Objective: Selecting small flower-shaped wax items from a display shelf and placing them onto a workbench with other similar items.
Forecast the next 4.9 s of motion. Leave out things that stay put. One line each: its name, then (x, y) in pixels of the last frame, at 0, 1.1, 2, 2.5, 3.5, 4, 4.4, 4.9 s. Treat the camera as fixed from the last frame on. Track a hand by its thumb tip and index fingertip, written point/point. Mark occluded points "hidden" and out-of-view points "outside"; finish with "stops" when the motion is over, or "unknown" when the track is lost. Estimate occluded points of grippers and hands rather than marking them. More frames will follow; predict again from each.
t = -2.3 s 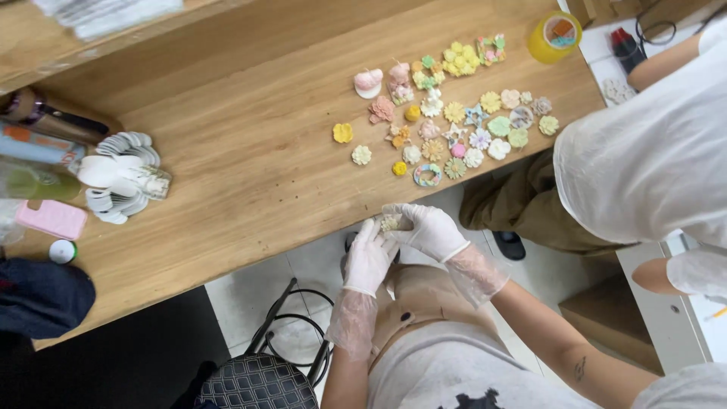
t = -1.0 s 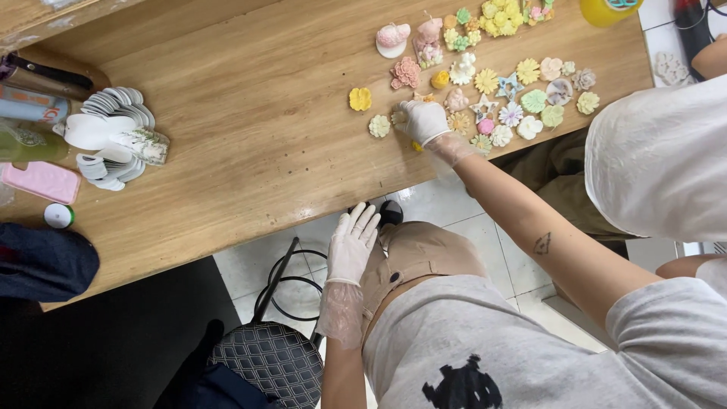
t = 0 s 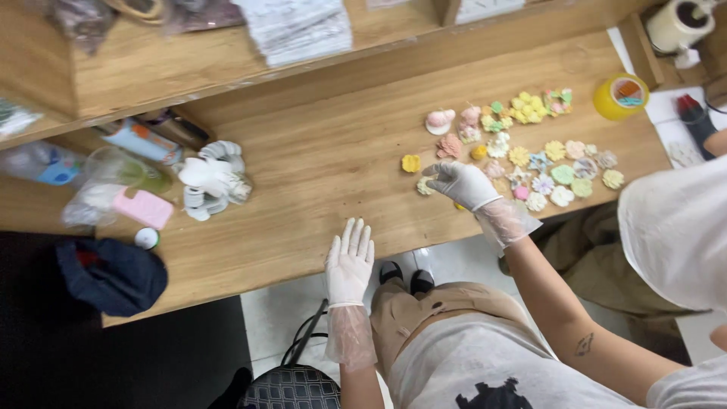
left hand: (335, 239)/(351, 222) outside outside outside outside outside outside outside
right hand: (427, 185)/(426, 177) (392, 221)/(372, 217) outside outside outside outside outside outside

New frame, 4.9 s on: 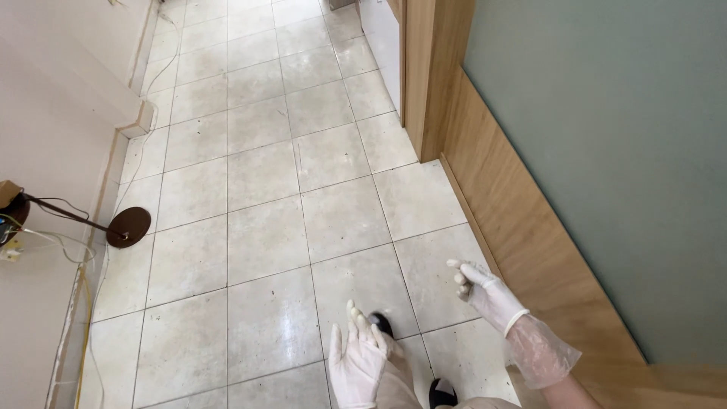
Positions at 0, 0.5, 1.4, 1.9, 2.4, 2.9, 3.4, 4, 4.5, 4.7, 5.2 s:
left hand: (334, 327)/(347, 302) (278, 135)/(289, 120) outside outside outside outside outside outside outside outside outside
right hand: (467, 265)/(452, 264) (390, 128)/(381, 131) (334, 9)/(329, 11) outside/(341, 2) outside outside outside outside outside outside outside

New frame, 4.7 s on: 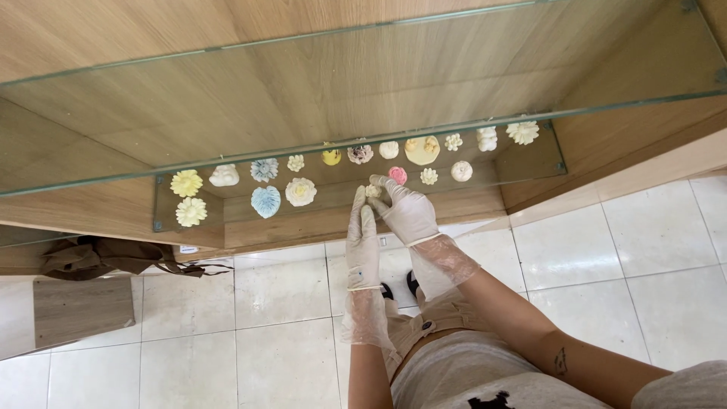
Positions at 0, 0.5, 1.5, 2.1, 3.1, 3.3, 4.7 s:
small cream wax flower: (373, 191) (361, 222) (450, 246) (641, 340) outside outside outside
left hand: (368, 211)/(363, 191) (341, 230)/(362, 214) (429, 235)/(449, 231) (586, 309)/(588, 309) outside outside outside
right hand: (371, 200)/(375, 177) (361, 230)/(363, 204) (448, 256)/(459, 233) (639, 354)/(655, 329) outside outside outside

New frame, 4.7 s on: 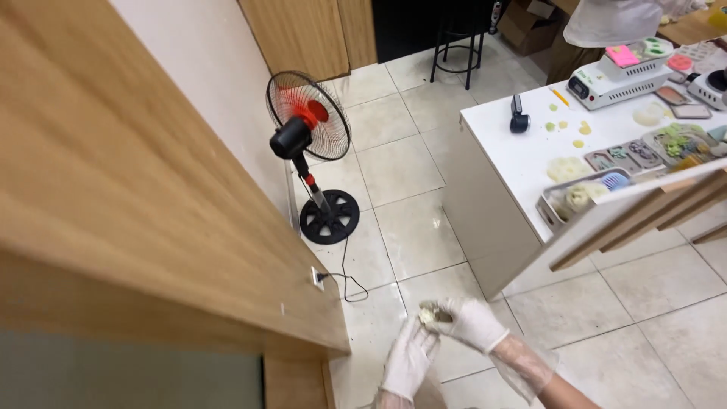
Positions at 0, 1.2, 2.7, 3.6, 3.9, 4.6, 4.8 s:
small cream wax flower: (427, 315) (384, 9) outside outside outside outside outside
left hand: (406, 319)/(425, 311) (376, 63)/(391, 72) outside outside outside outside outside
right hand: (430, 329)/(424, 305) (389, 56)/(391, 52) outside outside outside outside outside

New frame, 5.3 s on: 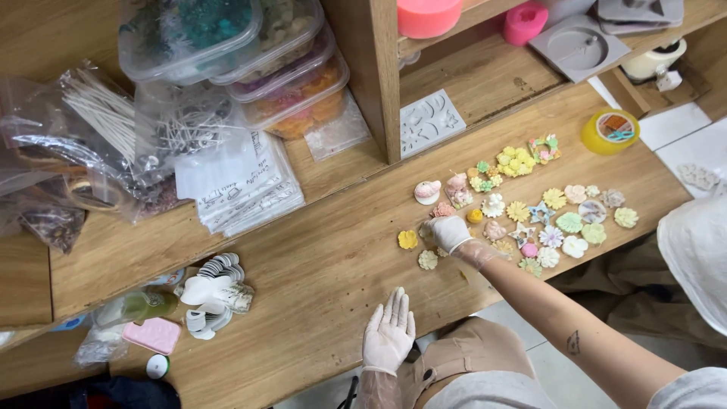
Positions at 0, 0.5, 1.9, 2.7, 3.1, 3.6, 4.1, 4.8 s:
small cream wax flower: (425, 232) (423, 228) (376, 309) hidden hidden hidden hidden hidden
left hand: (379, 306)/(393, 291) (376, 283)/(387, 270) (282, 404)/(282, 374) outside outside outside outside outside
right hand: (425, 239)/(425, 231) (428, 233)/(423, 222) (277, 404)/outside outside outside outside unknown

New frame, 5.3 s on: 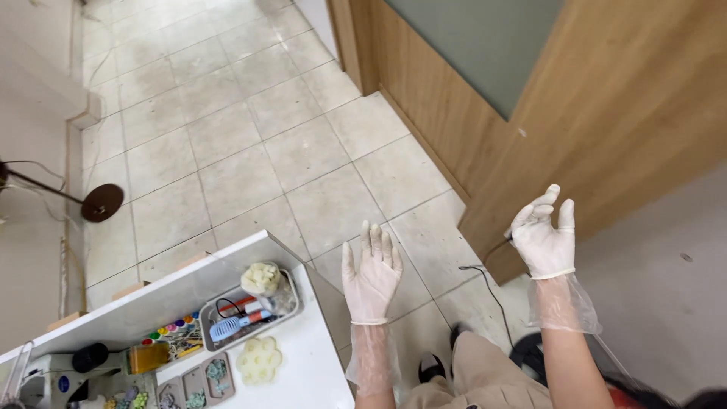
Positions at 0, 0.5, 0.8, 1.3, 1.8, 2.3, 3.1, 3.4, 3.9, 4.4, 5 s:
left hand: (345, 247)/(363, 227) (278, 141)/(290, 119) (253, 79)/(260, 57) (218, 31)/(223, 16) outside outside outside outside outside outside outside
right hand: (572, 201)/(558, 189) (448, 76)/(439, 71) (403, 23)/(394, 18) outside outside outside outside outside outside outside outside

